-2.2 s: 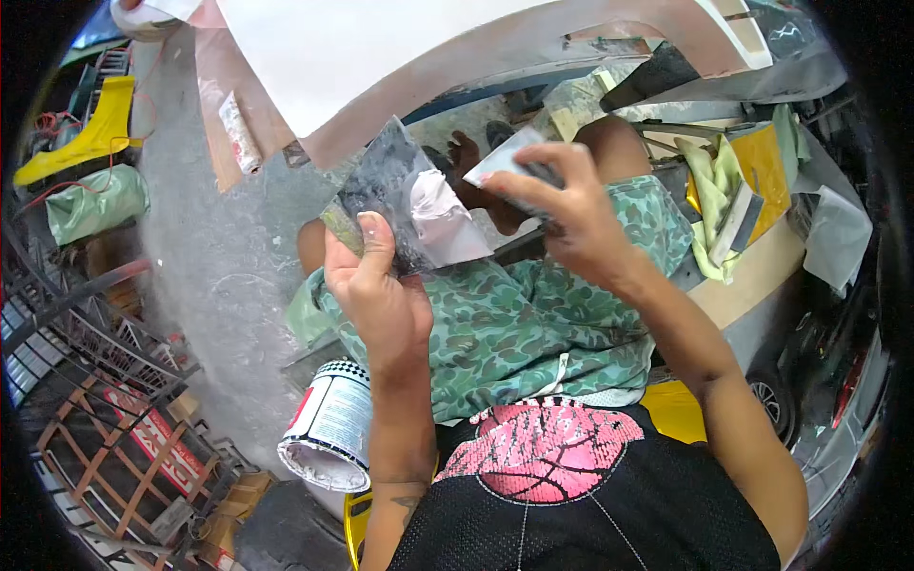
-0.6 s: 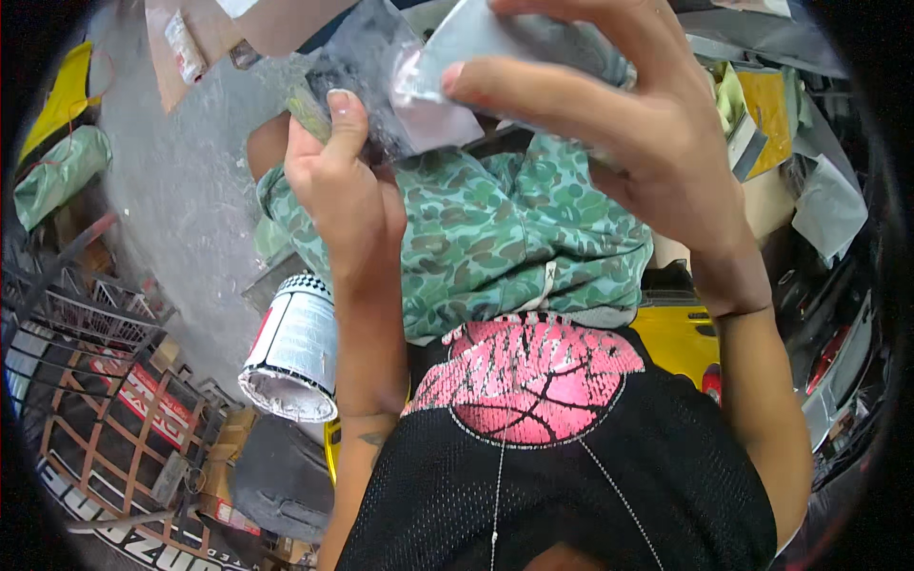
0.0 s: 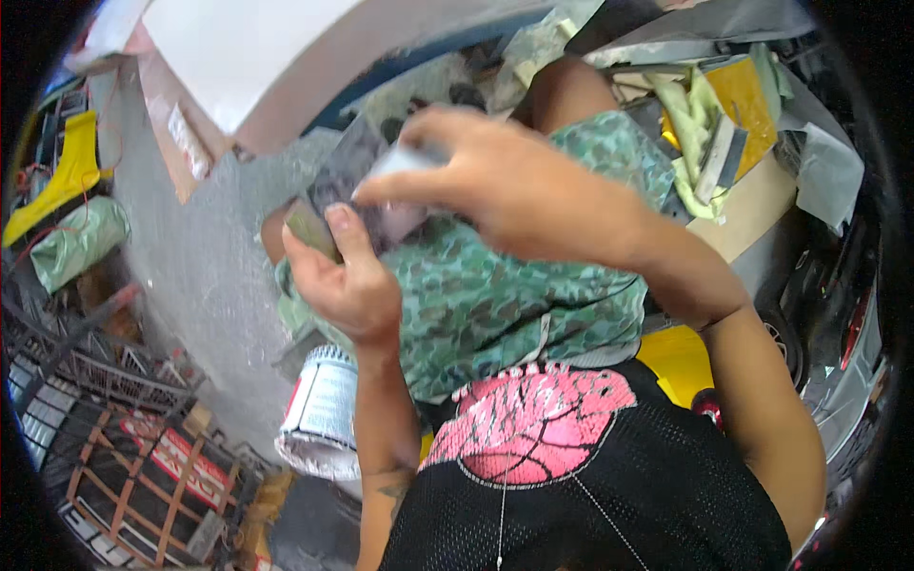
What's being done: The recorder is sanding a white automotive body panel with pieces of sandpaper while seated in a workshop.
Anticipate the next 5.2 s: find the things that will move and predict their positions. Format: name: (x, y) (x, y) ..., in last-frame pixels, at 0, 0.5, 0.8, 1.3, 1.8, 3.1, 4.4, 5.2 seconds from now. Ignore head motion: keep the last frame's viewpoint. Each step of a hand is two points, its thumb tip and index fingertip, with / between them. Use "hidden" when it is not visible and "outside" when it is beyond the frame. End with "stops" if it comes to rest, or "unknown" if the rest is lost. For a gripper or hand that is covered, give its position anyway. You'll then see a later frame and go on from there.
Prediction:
metal scraper holding pink filler: (351, 183) (311, 146) (338, 165) (354, 196) (322, 199) (303, 203) (357, 203) (360, 197)
silver metal putty spreader: (407, 171) (479, 179) (407, 180) (446, 110) (403, 134) (426, 146) outside outside
left hand: (326, 209)/(308, 196) (268, 168)/(267, 150) (330, 195)/(331, 167) (334, 208)/(311, 186) (306, 207)/(292, 181) (278, 222)/(265, 202) (328, 208)/(335, 193) (332, 204)/(337, 188)
right hand: (462, 191)/(380, 188) (517, 239)/(444, 229) (439, 230)/(396, 244) (452, 215)/(423, 188) (460, 199)/(385, 207) (469, 199)/(398, 185) outside outside

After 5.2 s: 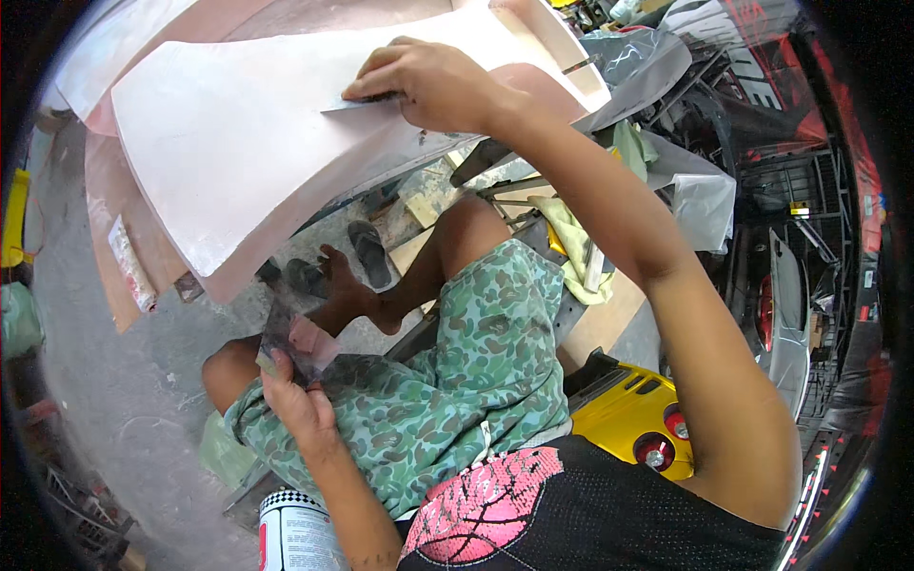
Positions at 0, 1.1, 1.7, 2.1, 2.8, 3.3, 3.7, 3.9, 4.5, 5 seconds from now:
metal scraper holding pink filler: (297, 343) (503, 98) (569, 96) (608, 37) (272, 267) (126, 304) (159, 330) (161, 331) (162, 321) (178, 296)
silver metal putty spreader: (357, 103) hidden (269, 331) (285, 478) (409, 225) (243, 214) (179, 126) (215, 154) (186, 154) (204, 304)
left hand: (273, 350)/(273, 333) (448, 51)/(449, 28) (568, 73)/(562, 59) (516, 87)/(498, 51) (233, 290)/(209, 267) (109, 340)/(112, 323) (143, 349)/(143, 334) (146, 352)/(146, 335) (146, 341)/(147, 321) (158, 321)/(163, 288)
right hand: (411, 93)/(355, 93) (412, 273)/(405, 219) (286, 418)/(242, 356) (281, 487)/(227, 456) (471, 253)/(400, 216) (320, 178)/(233, 212) (215, 89)/(171, 122) (236, 120)/(192, 152) (204, 124)/(175, 154) (274, 322)/(183, 374)

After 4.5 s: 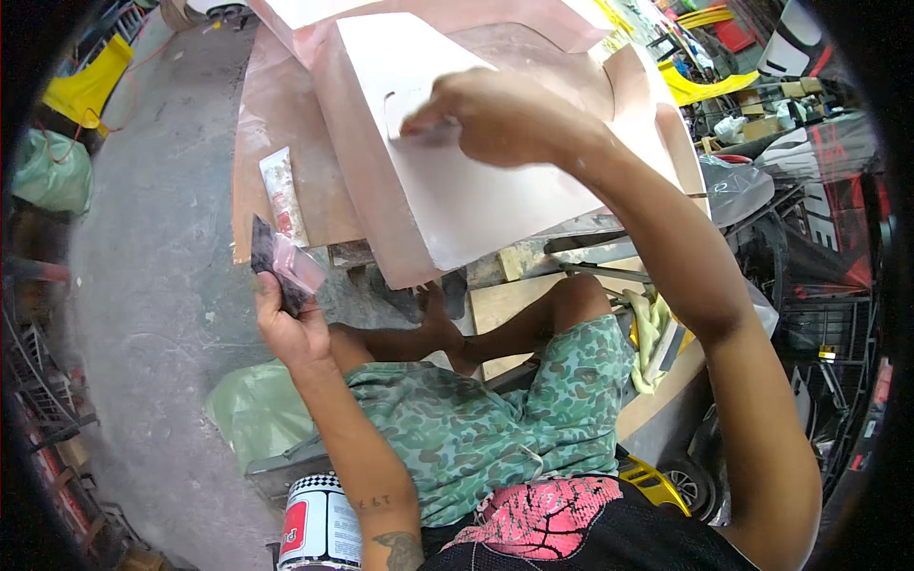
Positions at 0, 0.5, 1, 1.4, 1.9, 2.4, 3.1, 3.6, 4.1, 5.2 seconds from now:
metal scraper holding pink filler: (286, 266) (370, 257) (295, 278) (274, 270) (281, 263) (277, 264) (393, 335) (470, 341) hidden (518, 319)
silver metal putty spreader: (428, 136) (471, 285) (456, 72) (385, 92) (440, 153) (517, 167) (519, 372) (567, 370) (588, 371) (610, 306)
left hand: (260, 276)/(267, 258) (341, 270)/(349, 241) (268, 292)/(275, 269) (253, 278)/(263, 258) (263, 271)/(269, 254) (260, 272)/(268, 257) (392, 349)/(399, 329) (472, 395)/(425, 354) (591, 423)/(595, 400) (512, 336)/(487, 305)
right hand: (464, 123)/(412, 128) (506, 322)/(450, 337) (501, 87)/(436, 66) (410, 91)/(384, 82) (487, 136)/(419, 152) (565, 167)/(499, 199) (524, 395)/(537, 413) (592, 374)/(547, 325) (608, 368)/(564, 341) (613, 343)/(597, 325)

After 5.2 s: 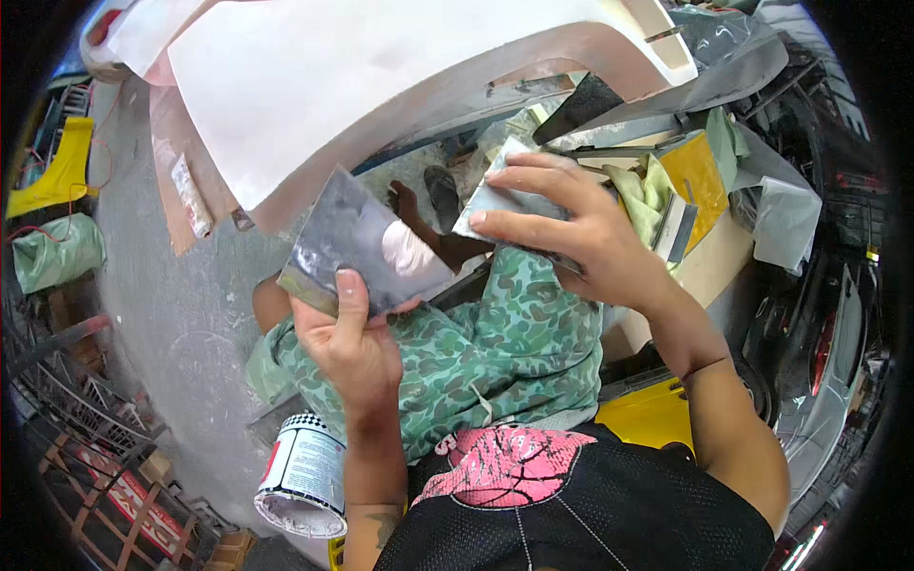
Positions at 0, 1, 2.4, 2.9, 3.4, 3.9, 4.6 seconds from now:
metal scraper holding pink filler: (360, 246) (310, 289) (386, 215) (370, 234) (366, 225) (344, 244) (428, 225)
silver metal putty spreader: (511, 197) outside (463, 265) (518, 14) (503, 86) (482, 189) (546, 38)
left hand: (344, 270)/(324, 240) (288, 304)/(283, 275) (377, 235)/(379, 209) (351, 245)/(348, 221) (344, 246)/(343, 211) (332, 291)/(315, 268) (409, 252)/(415, 217)
right hand: (542, 245)/(475, 229) outside (506, 289)/(448, 296) (563, 40)/(516, 13) (466, 2)/(473, 2) (516, 186)/(482, 158) (574, 31)/(548, 18)

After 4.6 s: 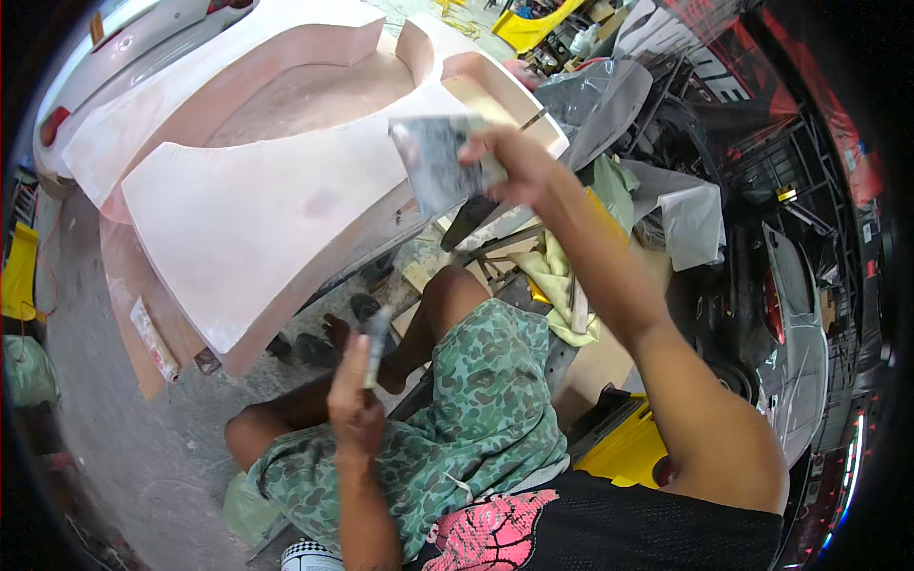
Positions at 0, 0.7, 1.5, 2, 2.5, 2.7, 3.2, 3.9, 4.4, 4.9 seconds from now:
metal scraper holding pink filler: (376, 343) (293, 324) (294, 323) (322, 333) (301, 369) (286, 357) (304, 353) (316, 401) (366, 333) (331, 376)
silver metal putty spreader: (443, 161) (423, 110) (397, 243) (379, 386) (441, 111) (432, 96) (362, 127) (218, 338) (412, 397) (420, 110)
left hand: (364, 369)/(363, 338) (293, 359)/(289, 335) (295, 351)/(289, 332) (323, 365)/(338, 339) (277, 382)/(277, 362) (277, 374)/(275, 356) (286, 368)/(286, 354) (284, 397)/(283, 371) (357, 358)/(367, 336) (306, 381)/(309, 362)
right hand: (463, 150)/(442, 142) (419, 113)/(425, 109) (235, 254)/(239, 244) (424, 413)/(380, 419) (458, 121)/(439, 105) (438, 99)/(438, 97) (373, 140)/(375, 135) (262, 360)/(242, 341) (445, 420)/(429, 442) (433, 126)/(417, 114)

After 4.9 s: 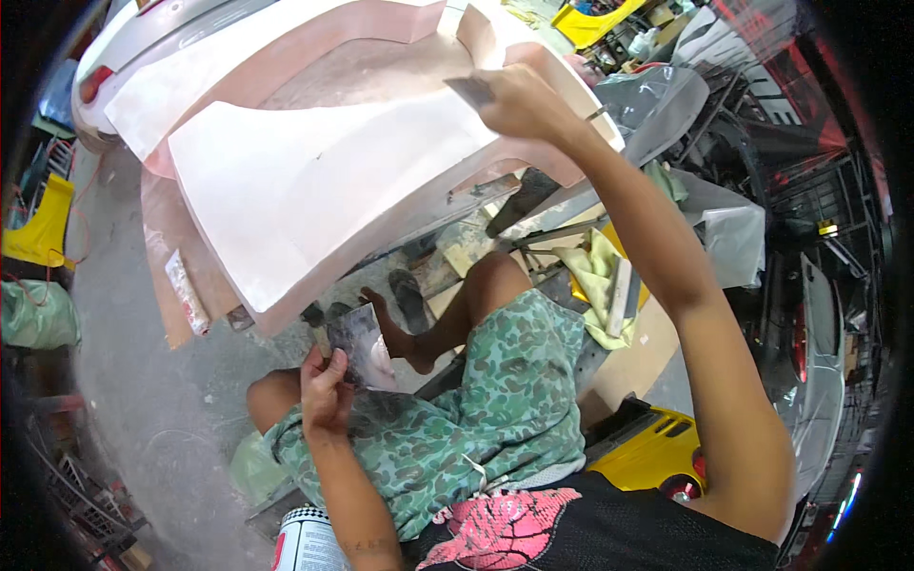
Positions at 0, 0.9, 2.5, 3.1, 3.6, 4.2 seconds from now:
metal scraper holding pink filler: (358, 347) (353, 334) (364, 328) (372, 320) (373, 316) (340, 338)
silver metal putty spreader: (473, 93) hidden (487, 97) (373, 145) (383, 230) (403, 347)
left hand: (333, 350)/(338, 331) (330, 338)/(329, 319) (341, 338)/(339, 318) (351, 326)/(351, 308) (339, 333)/(341, 318) (319, 354)/(331, 340)
right hand: (485, 109)/(469, 96) (276, 273)/(277, 258) (474, 78)/(481, 81) (348, 117)/(363, 132) (189, 305)/(189, 287) (430, 384)/(398, 390)

